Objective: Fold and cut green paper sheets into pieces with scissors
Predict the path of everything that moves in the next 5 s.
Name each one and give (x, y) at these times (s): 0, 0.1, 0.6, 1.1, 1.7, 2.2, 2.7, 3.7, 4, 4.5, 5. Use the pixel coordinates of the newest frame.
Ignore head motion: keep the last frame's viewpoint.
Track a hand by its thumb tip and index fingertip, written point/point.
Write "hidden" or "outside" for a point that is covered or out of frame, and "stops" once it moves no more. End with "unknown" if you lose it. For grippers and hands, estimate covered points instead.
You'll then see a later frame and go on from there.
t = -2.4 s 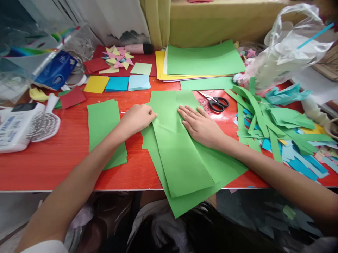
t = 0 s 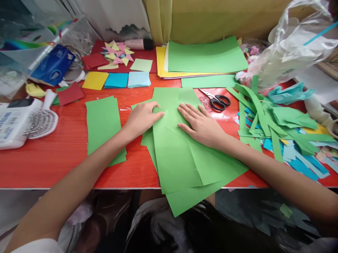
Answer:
creased green paper sheet: (184, 142) (184, 142) (184, 145) (186, 143) (180, 131) (195, 149) (214, 156) (209, 169) (203, 164) (189, 142) (172, 124)
left hand: (164, 113)/(160, 113) (164, 113)/(162, 111) (167, 112)/(167, 111) (173, 109)/(173, 111) (163, 94)/(168, 91) (181, 106)/(185, 98) (193, 106)/(184, 108) (190, 117)/(187, 123) (186, 111)/(184, 117) (169, 96)/(169, 101) (151, 83)/(151, 87)
right hand: (179, 126)/(177, 108) (179, 126)/(177, 108) (180, 124)/(177, 108) (190, 112)/(186, 101) (206, 97)/(200, 95) (188, 129)/(183, 101) unknown

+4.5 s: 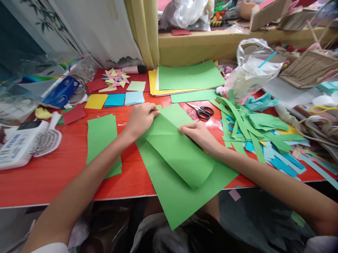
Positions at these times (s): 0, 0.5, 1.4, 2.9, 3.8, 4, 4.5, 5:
creased green paper sheet: (178, 149) (164, 134) hidden (157, 145) (165, 156) (166, 152) (179, 134) (183, 116)
left hand: (159, 112)/(159, 116) (143, 102)/(144, 105) unknown
right hand: (180, 131)/(185, 139) (180, 132)/(185, 139) (182, 123)/(176, 122) (178, 133)/(177, 138) (183, 127)/(183, 133) (185, 123)/(185, 128) (197, 108)/(197, 112) (207, 101)/(207, 105)

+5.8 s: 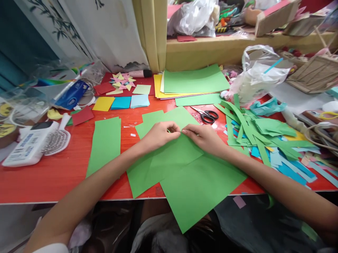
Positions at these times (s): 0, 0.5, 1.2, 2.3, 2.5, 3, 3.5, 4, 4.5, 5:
creased green paper sheet: (165, 160) (177, 148) (190, 125) (173, 145) (186, 161) (199, 174) (196, 167) (189, 154) (183, 174) (185, 185)
left hand: (180, 133)/(179, 135) (179, 130)/(175, 133) (161, 123)/(160, 125) (160, 112)/(156, 113) (168, 115)/(166, 117) (179, 123)/(180, 121) (174, 127)/(175, 121) (164, 121)/(167, 116) (173, 132)/(170, 131) (179, 139)/(177, 139)
right hand: (184, 131)/(183, 136) (195, 116)/(195, 123) (215, 101)/(216, 108) (195, 139)/(187, 143) (187, 131)/(175, 129) (192, 122)/(171, 136) (193, 120)/(176, 126) (195, 117)/(195, 113) (187, 132)/(187, 129) (182, 139)/(180, 139)

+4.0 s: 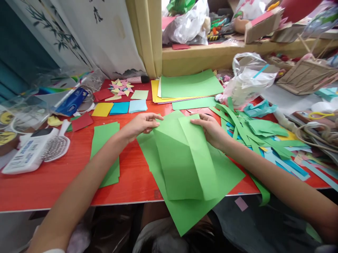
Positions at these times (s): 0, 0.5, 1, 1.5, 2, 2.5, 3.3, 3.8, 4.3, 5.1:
creased green paper sheet: (186, 156) (181, 176) (182, 187) (187, 190) (187, 188) (187, 187) (189, 176) (178, 175) (190, 177) (184, 162)
large flat green paper sheet: (190, 204) (190, 204) (190, 204) (190, 204) (190, 204) (190, 204) (190, 204) (182, 176) (176, 181) (176, 181)
left hand: (161, 125)/(164, 121) (170, 136)/(168, 135) (176, 142)/(174, 142) (180, 144)/(177, 144) (179, 143)/(176, 145) (180, 144)/(177, 143) (172, 128)/(172, 131) (167, 125)/(168, 128) (169, 137)/(162, 139) (168, 128)/(166, 130)
right hand: (190, 121)/(191, 116) (184, 135)/(183, 132) (178, 142)/(177, 142) (180, 143)/(181, 147) (179, 143)/(179, 146) (180, 142)/(179, 145) (184, 138)/(184, 139) (180, 137)/(178, 138) (176, 144)/(177, 122) (177, 142)/(173, 119)

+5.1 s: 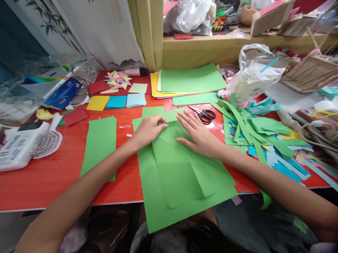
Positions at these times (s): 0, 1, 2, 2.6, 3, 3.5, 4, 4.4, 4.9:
creased green paper sheet: (185, 160) (187, 154) (187, 154) (186, 153) (187, 153) (187, 152) (176, 146) (178, 147) (179, 147)
left hand: (168, 124)/(167, 126) (157, 124)/(156, 125) (158, 129)/(158, 125) (160, 122)/(157, 115) (160, 132)/(164, 117) (160, 134)/(163, 116) (156, 118)/(156, 109) (159, 129)/(155, 108) (158, 132)/(155, 107)
right hand: (178, 139)/(175, 115) (180, 131)/(175, 120) unknown

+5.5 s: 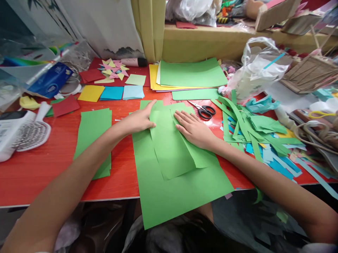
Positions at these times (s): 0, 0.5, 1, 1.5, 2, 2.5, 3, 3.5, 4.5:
creased green paper sheet: (177, 143) (177, 142) (177, 143) (170, 131) (172, 133) (172, 134) (172, 134) (172, 135) (165, 122)
left hand: (156, 126)/(155, 100) (155, 126)/(155, 101) (155, 127)/(156, 103) (155, 120)/(149, 99) (156, 127)/(161, 112) (156, 128)/(162, 113) (155, 130)/(162, 114) (154, 131)/(161, 114) (151, 112)/(155, 106)
right hand: (176, 127)/(174, 115) (175, 128)/(174, 114) (175, 129)/(174, 114) (173, 139)/(173, 116) (177, 129)/(173, 117) unknown

